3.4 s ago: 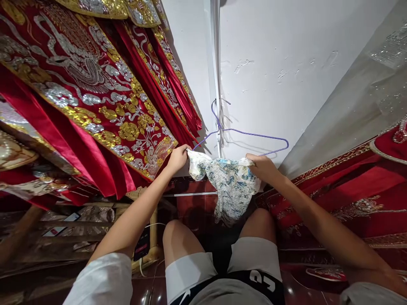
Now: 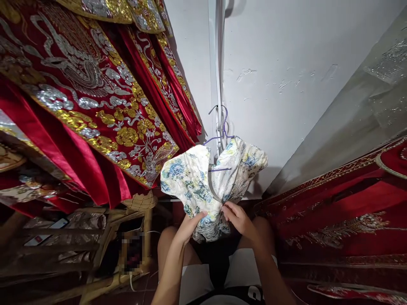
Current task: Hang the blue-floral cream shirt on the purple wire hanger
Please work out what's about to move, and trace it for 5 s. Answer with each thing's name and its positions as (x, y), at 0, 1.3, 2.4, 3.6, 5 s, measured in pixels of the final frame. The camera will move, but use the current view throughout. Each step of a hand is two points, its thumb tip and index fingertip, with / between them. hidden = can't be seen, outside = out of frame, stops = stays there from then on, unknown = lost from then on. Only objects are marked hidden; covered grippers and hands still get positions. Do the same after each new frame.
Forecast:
blue-floral cream shirt: (213, 185) (223, 177) (219, 172) (211, 205) (225, 187)
purple wire hanger: (219, 152) (219, 152) (219, 152) (219, 152) (244, 147)
left hand: (207, 212)/(202, 199) (228, 212)/(230, 214) (170, 172)/(174, 169) (211, 193)/(211, 190) (195, 155)/(202, 153)
right hand: (221, 209)/(224, 217) (237, 159)/(238, 171) (224, 192)/(224, 201) (207, 217)/(205, 205) (261, 172)/(257, 155)

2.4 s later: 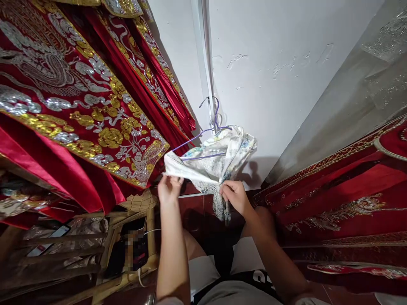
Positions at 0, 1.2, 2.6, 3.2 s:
blue-floral cream shirt: (216, 168) (210, 202) (223, 183) (236, 176)
purple wire hanger: (211, 141) (211, 141) (233, 140) (233, 139)
left hand: (167, 172)/(170, 169) (209, 191)/(209, 187) (190, 153)/(197, 151) (190, 151)/(191, 156)
right hand: (222, 188)/(223, 197) (207, 214)/(205, 202) (258, 165)/(253, 147) (271, 150)/(274, 131)

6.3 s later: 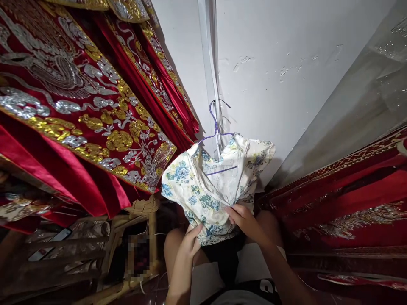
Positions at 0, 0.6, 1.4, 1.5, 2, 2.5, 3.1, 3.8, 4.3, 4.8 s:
blue-floral cream shirt: (215, 188) (221, 176) (222, 174) (222, 173) (221, 180) (222, 182) (225, 167) (225, 175) (218, 183) (236, 190)
left hand: (201, 220)/(204, 207) (229, 214)/(230, 216) (230, 217)/(230, 213) (229, 217)/(231, 217) (234, 223)/(236, 229) (217, 189)/(219, 179) (177, 138)/(176, 143) (161, 164)/(167, 167) (182, 193)/(184, 186) (249, 218)/(250, 225)
right hand: (225, 207)/(233, 221) (225, 213)/(230, 225) (229, 212)/(231, 214) (231, 212)/(231, 215) (232, 164)/(231, 166) (228, 161)/(227, 162) (222, 184)/(219, 186) (234, 206)/(236, 212) (231, 206)/(233, 213) (244, 193)/(228, 207)

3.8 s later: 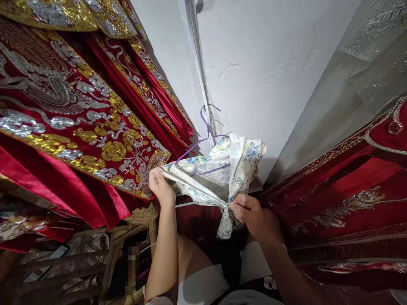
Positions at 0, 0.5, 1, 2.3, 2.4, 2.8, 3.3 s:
blue-floral cream shirt: (219, 176) (215, 185) (231, 190) (218, 209) (221, 208) (222, 193) (226, 190)
purple wire hanger: (209, 152) (209, 152) (209, 152) (209, 152) (209, 152) (209, 152) (235, 149)
left hand: (157, 171)/(163, 173) (180, 198)/(182, 191) (244, 216)/(246, 222) (204, 233)/(203, 239) (205, 238)/(205, 241) (175, 189)/(183, 186) (188, 160)/(194, 154)
right hand: (230, 205)/(232, 211) (227, 206)/(231, 213) (239, 192)/(224, 207) (226, 165)/(219, 159) (230, 170)/(223, 167) (248, 170)/(242, 172) (251, 170)/(244, 152)

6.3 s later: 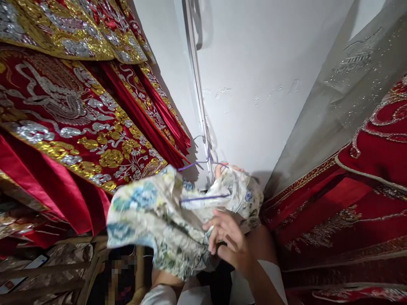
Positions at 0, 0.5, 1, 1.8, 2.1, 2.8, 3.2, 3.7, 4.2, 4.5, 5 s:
blue-floral cream shirt: hidden (192, 197) (201, 198) (204, 191) (216, 184) (211, 179) (209, 181) (206, 189) (217, 192) (218, 189) (211, 183)
purple wire hanger: hidden (196, 150) (204, 160) stops
right hand: (215, 255)/(209, 216) (223, 234)/(215, 234) (213, 218)/(215, 225) (216, 217)/(222, 228) (211, 218)/(216, 231) (213, 184)/(214, 189) (212, 208)/(211, 214) (213, 189)/(213, 196) (212, 170)/(209, 177) (214, 172)/(215, 180) (215, 208)/(216, 216)

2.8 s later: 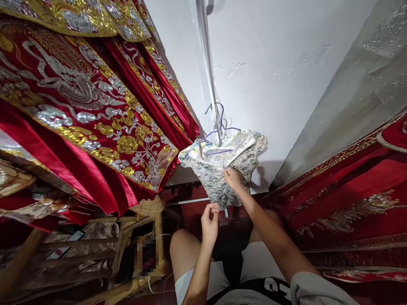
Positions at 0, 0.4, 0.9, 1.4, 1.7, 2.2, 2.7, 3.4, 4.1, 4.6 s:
blue-floral cream shirt: (221, 167) (220, 169) (219, 176) (231, 178) (233, 174) (222, 170) (240, 170) (231, 210) (223, 198) (231, 180)
purple wire hanger: (218, 141) (218, 141) (218, 141) (218, 141) (218, 141) (218, 141) (218, 141) (218, 141) (218, 141) (247, 143)
left hand: (218, 208)/(218, 207) (224, 201)/(221, 192) (224, 198)/(226, 202) (222, 182)/(222, 174) (222, 151)/(222, 153) (180, 176)/(181, 172) (205, 180)/(205, 179) (233, 191)/(235, 189) (197, 206)/(193, 204) (201, 164)/(202, 166)
right hand: (224, 172)/(225, 177) (224, 194)/(223, 200) (226, 175)/(226, 182) (226, 156)/(223, 163) (228, 158)/(229, 166) (228, 194)/(229, 201) (241, 198)/(243, 206) (220, 208)/(218, 200) (234, 163)/(230, 162) (251, 166)/(260, 171)

